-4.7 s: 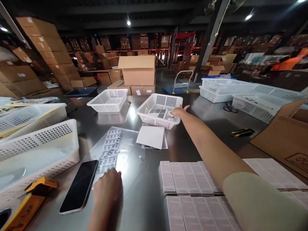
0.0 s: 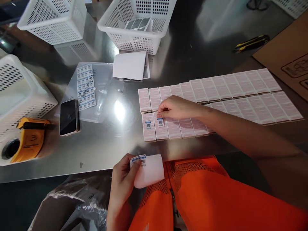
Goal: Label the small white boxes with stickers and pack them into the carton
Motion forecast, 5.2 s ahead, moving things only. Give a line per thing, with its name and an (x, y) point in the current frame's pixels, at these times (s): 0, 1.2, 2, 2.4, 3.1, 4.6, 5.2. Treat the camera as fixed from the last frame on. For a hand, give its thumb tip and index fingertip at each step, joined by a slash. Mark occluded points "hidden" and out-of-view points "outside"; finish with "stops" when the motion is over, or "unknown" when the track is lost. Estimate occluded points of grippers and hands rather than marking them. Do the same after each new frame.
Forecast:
QR sticker backing sheet: (147, 171) (161, 165) (162, 169) (160, 169) (175, 162) (172, 168) (175, 157)
QR code sticker: hidden (159, 153) (174, 122) stops
QR code sticker: hidden hidden hidden hidden (161, 152) (184, 121) (184, 121)
left hand: (139, 159)/(138, 165) (151, 155)/(151, 160) (150, 153)/(148, 165) (147, 153)/(145, 164) (159, 153)/(159, 162) (154, 146)/(154, 159) (151, 143)/(155, 146)
right hand: (157, 117)/(160, 118) (165, 153)/(164, 151) (170, 117)/(173, 119) (168, 120)/(171, 120) (172, 150)/(169, 140) (183, 116)/(184, 119) (189, 134)/(182, 122)

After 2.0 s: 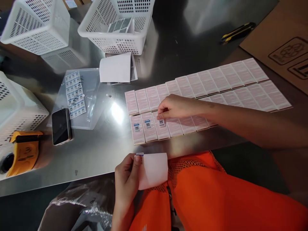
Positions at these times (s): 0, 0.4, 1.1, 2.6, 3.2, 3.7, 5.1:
QR sticker backing sheet: (152, 171) (150, 170) (161, 163) (162, 169) (161, 158) (164, 156) (169, 170)
QR code sticker: hidden hidden (149, 154) (172, 120) stops
left hand: (139, 156)/(140, 167) (137, 156)/(137, 166) (147, 155)/(149, 163) (144, 148)/(145, 161) (137, 146)/(144, 148) (183, 213)/(165, 160) (162, 155)/(156, 153)
right hand: (157, 118)/(162, 119) (156, 120)/(160, 120) (157, 151)/(156, 141) (170, 115)/(172, 118) (171, 134)/(168, 121) (179, 165)/(164, 152) (210, 131)/(204, 127)

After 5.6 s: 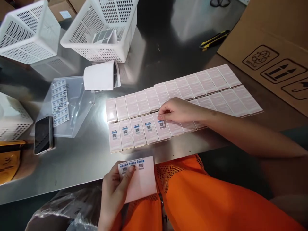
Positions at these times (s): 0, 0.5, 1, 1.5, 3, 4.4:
QR sticker backing sheet: (143, 174) (147, 170) (151, 167) (155, 168) (163, 164) (165, 163)
QR code sticker: hidden hidden (154, 152) (172, 113) (173, 120) (173, 120)
right hand: (158, 118)/(162, 122) (158, 120)/(162, 121) (157, 148)/(157, 143) (172, 114)/(174, 116) (167, 134)/(167, 123) (183, 111)/(186, 113)

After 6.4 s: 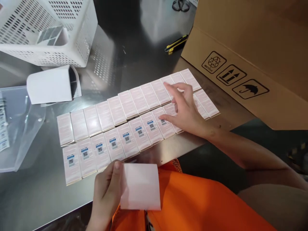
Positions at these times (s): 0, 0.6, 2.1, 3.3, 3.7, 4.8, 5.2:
QR sticker backing sheet: (140, 186) (141, 174) (150, 171) hidden (145, 173) (153, 166) (152, 166)
QR code sticker: hidden hidden hidden hidden hidden (189, 107) (185, 112)
left hand: (120, 160)/(123, 176) (134, 172)/(139, 162) (137, 172)/(137, 166) unknown
right hand: (160, 113)/(161, 92) (160, 185)/(161, 179) (171, 173)/(169, 155) (172, 111)/(174, 113) (170, 111)/(173, 113) (189, 100)/(190, 104) (183, 105)/(185, 108)

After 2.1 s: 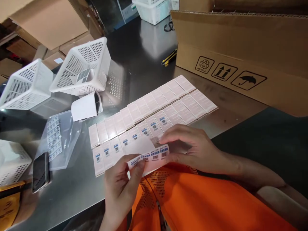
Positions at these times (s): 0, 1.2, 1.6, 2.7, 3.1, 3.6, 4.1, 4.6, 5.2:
QR sticker backing sheet: (149, 157) hidden (151, 166) (159, 161) (158, 161) (161, 161) (170, 154) (164, 165) (163, 165)
QR code sticker: hidden hidden hidden hidden hidden hidden (164, 141) (196, 102) (194, 107)
right hand: (164, 156)/(161, 143) (171, 113)/(175, 115) (170, 113)/(174, 115) (182, 101)/(186, 105) (181, 106)/(185, 109) (181, 108)/(183, 101) (168, 140)/(166, 136) (195, 97)/(197, 101) (192, 101)/(196, 104)

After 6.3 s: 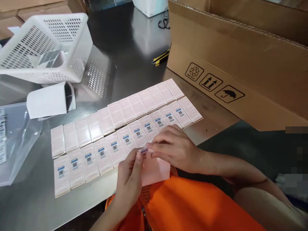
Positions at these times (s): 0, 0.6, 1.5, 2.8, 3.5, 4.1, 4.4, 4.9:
QR sticker backing sheet: (154, 167) (156, 176) (149, 184) (8, 211) (2, 227) (7, 221) (13, 218) (22, 198)
QR code sticker: (144, 152) (192, 137) (190, 108) (187, 105) stops
QR code sticker: hidden hidden hidden hidden (59, 129) (72, 131) (72, 131) (56, 137)
left hand: (142, 150)/(149, 157) (140, 150)/(144, 157) (135, 155)/(138, 164) outside (3, 201)/(16, 197) (10, 200)/(19, 201) (17, 193)/(25, 194) (21, 171)/(33, 174)
right hand: (153, 151)/(149, 146) (198, 132)/(191, 131) (190, 106)/(193, 94) outside/(9, 191) (39, 128)/(62, 126) (60, 129)/(73, 129) (62, 131)/(67, 124) (28, 169)/(40, 167)

